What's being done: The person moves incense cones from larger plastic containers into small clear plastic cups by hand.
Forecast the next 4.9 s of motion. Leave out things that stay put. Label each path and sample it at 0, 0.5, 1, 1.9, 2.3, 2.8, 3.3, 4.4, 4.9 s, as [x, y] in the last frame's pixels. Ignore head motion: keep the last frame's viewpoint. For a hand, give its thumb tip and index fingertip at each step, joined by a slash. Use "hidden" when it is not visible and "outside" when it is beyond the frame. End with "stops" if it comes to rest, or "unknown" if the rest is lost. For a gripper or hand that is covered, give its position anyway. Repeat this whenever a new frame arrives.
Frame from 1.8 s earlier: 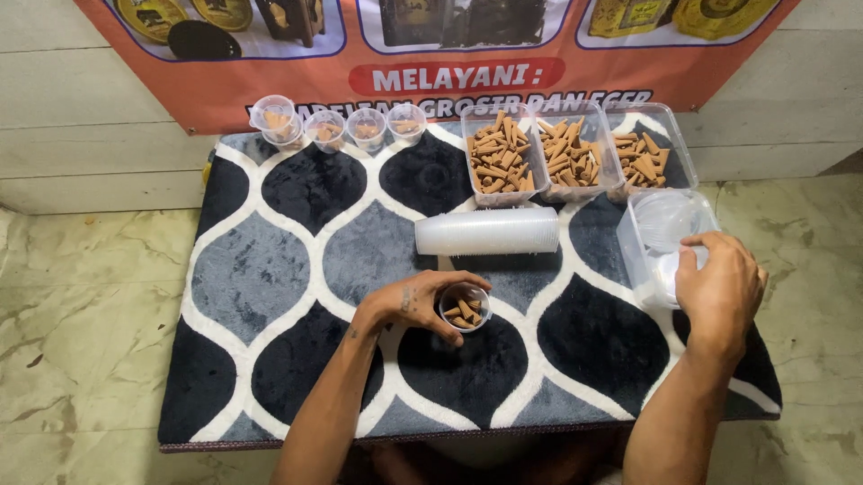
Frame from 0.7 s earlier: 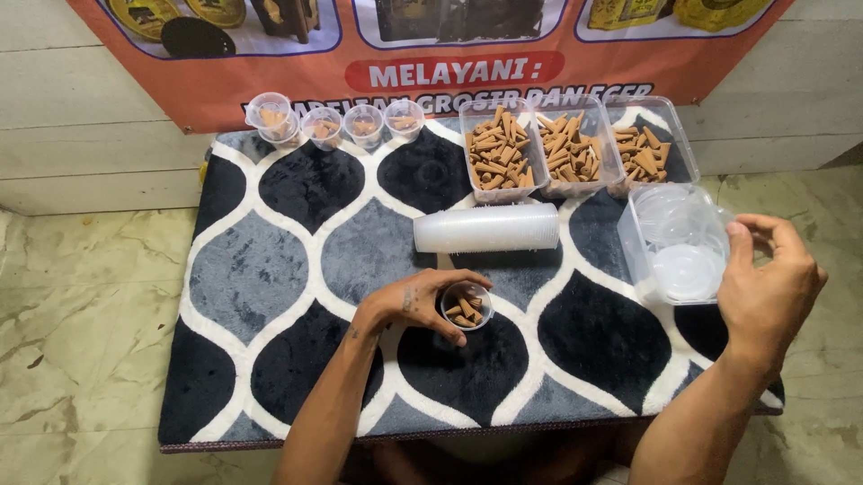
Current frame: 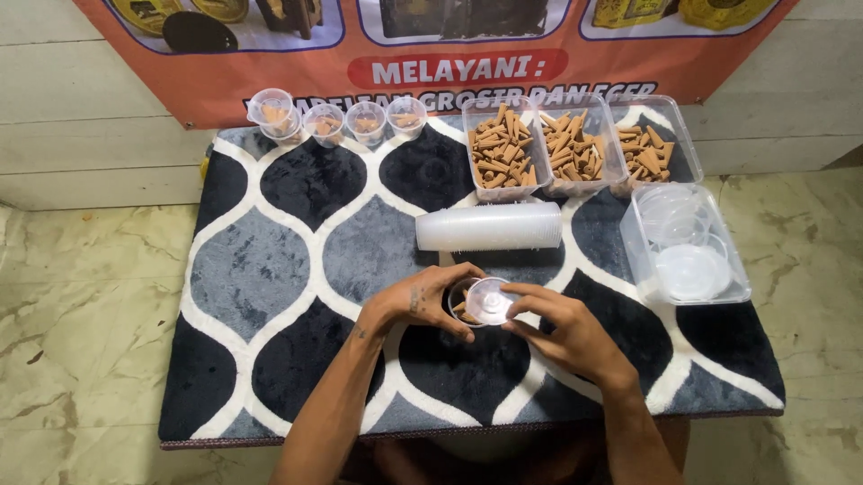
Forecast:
small clear cup filled with incense cones: [468, 303] [471, 306] [474, 303] [475, 284] [475, 285] [478, 288] [480, 289] [494, 298] [492, 297]
round clear plastic lid: [489, 300] [472, 303] [474, 300] [475, 279] [475, 280] [478, 283] [480, 284] [494, 294] [492, 294]
left hand: [475, 345]/[491, 283] [480, 329]/[491, 287] [476, 326]/[491, 277] [481, 289]/[484, 259] [478, 290]/[486, 262] [479, 290]/[486, 259] [482, 296]/[488, 266] [492, 275]/[506, 276] [489, 269]/[509, 267]
right hand: [508, 326]/[510, 322] [484, 333]/[483, 324] [491, 307]/[489, 260] [492, 285]/[485, 254] [491, 288]/[484, 254] [482, 305]/[489, 256] [502, 274]/[482, 258] [506, 271]/[496, 282] [516, 270]/[506, 280]

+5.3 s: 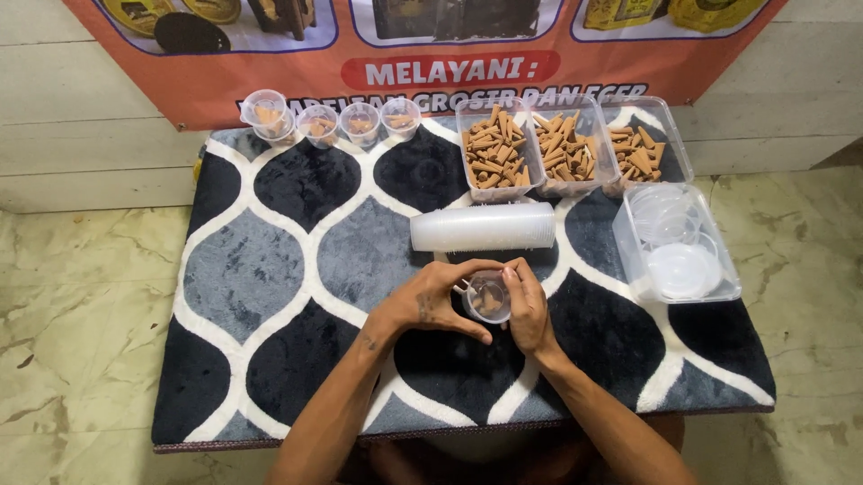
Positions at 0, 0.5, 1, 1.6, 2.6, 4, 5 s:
small clear cup filled with incense cones: [488, 298] [426, 256] [331, 137] [312, 106] stops
round clear plastic lid: [488, 295] [426, 252] [331, 133] [312, 101] stops
left hand: [496, 345]/[511, 261] [432, 287]/[438, 239] [354, 152]/[340, 131] [329, 119]/[322, 101] [275, 141]/[268, 95] [288, 141]/[267, 100] [291, 138]/[266, 98]

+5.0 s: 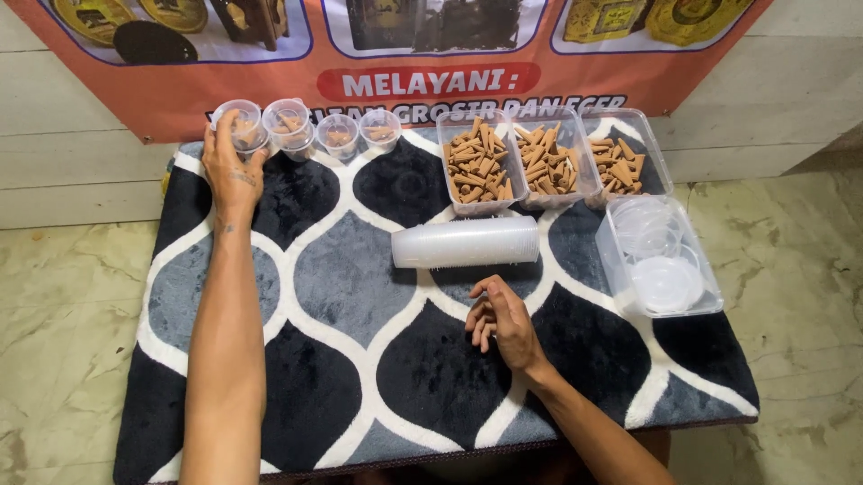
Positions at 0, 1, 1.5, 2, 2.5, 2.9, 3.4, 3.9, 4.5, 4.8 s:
small clear plastic cup: hidden hidden hidden hidden hidden hidden [526, 238] [584, 231] [458, 303] [454, 321]
left hand: [266, 152]/[237, 111] [335, 240]/[311, 191] [432, 266]/[415, 222] [432, 268]/[415, 224] [430, 271]/[415, 225] [428, 272]/[415, 224] [429, 275]/[414, 224] [429, 282]/[416, 220] [452, 341]/[436, 288] [459, 358]/[457, 293]
right hand: [491, 284]/[470, 299] [527, 277]/[517, 298] [543, 262]/[541, 242] [538, 246]/[528, 244] [538, 250]/[527, 247] [538, 250]/[530, 247] [536, 249]/[531, 246] [582, 245]/[582, 244] [475, 321]/[469, 320] [475, 336]/[469, 331]

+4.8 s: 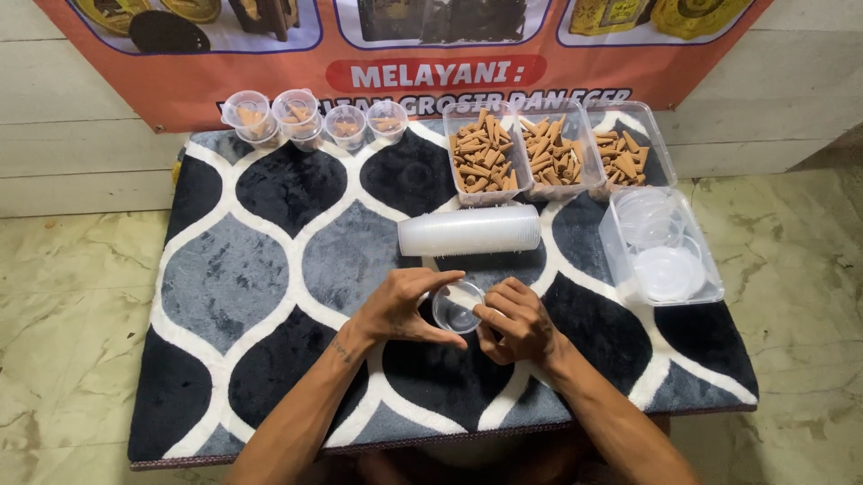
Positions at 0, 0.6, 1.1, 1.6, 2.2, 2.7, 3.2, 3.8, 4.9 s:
brown incense cone: hidden hidden hidden hidden [471, 203] [461, 302] [462, 303] [457, 307] [454, 307]
left hand: [463, 342]/[461, 278] [466, 335]/[474, 274] stops
right hand: [479, 321]/[473, 315] [500, 297]/[494, 301] [494, 187]/[489, 180] [475, 168]/[471, 156] [485, 209]/[472, 198] [471, 304]/[461, 301] [472, 309]/[462, 306] [493, 197]/[488, 193] [472, 277]/[469, 270]

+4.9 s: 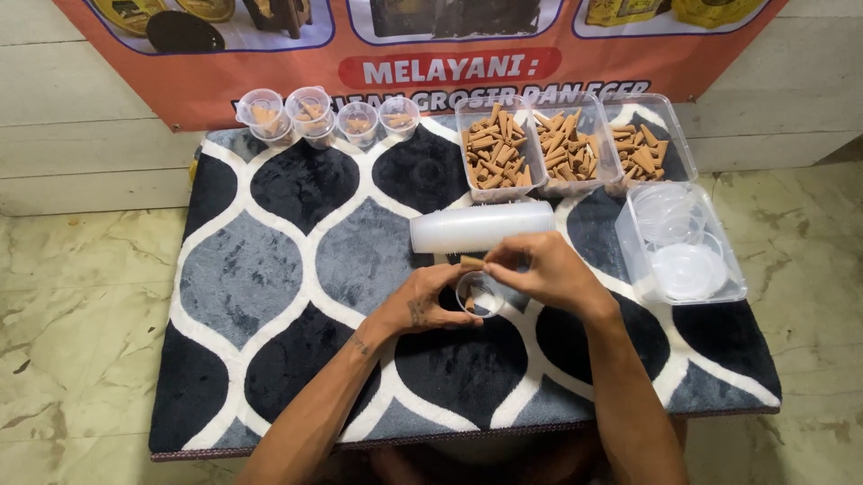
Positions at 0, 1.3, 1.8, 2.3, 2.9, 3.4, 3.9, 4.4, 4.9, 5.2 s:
brown incense cone: [473, 263] [485, 293] [485, 294] [485, 294] hidden hidden hidden hidden hidden hidden
brown incense cone: hidden hidden hidden [497, 199] [474, 297] [475, 294] [474, 294] [475, 294] hidden hidden
brown incense cone: hidden hidden hidden hidden hidden hidden hidden [510, 151] [484, 270] [476, 276]
left hand: [483, 324]/[490, 266] [479, 324]/[488, 264] [480, 323]/[488, 264] [477, 323]/[487, 265] [479, 325]/[488, 265] [480, 324]/[488, 264] [479, 325]/[488, 264] [479, 324]/[487, 263] [472, 325]/[486, 259] [475, 307]/[474, 264]
right hand: [488, 274]/[485, 268] [494, 167]/[516, 201] [489, 172]/[519, 201] [513, 214]/[509, 204] [484, 297]/[480, 292] [522, 215]/[509, 208] [512, 176]/[506, 171] [511, 157]/[505, 153] [490, 264]/[477, 252] [486, 281]/[478, 269]

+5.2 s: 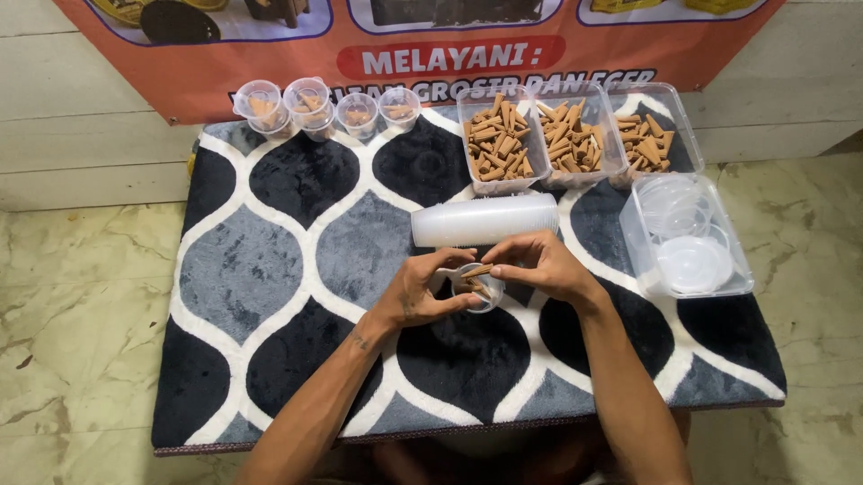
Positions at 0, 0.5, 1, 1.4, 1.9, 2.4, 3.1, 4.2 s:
brown incense cone: [477, 271] [474, 272] [470, 283] [471, 288] [473, 286] hidden hidden hidden
left hand: [477, 302]/[476, 259] [468, 277]/[467, 270] [470, 294]/[471, 288] [469, 278]/[476, 276] [480, 332]/[484, 249] [464, 309]/[477, 249] [476, 319]/[485, 261] [474, 320]/[482, 262]
right hand: [488, 276]/[479, 264] [480, 283]/[475, 270] [489, 264]/[475, 257] [490, 266]/[476, 258] [490, 265]/[474, 251] [498, 258]/[482, 249] [517, 210]/[510, 204] [506, 150]/[503, 151]

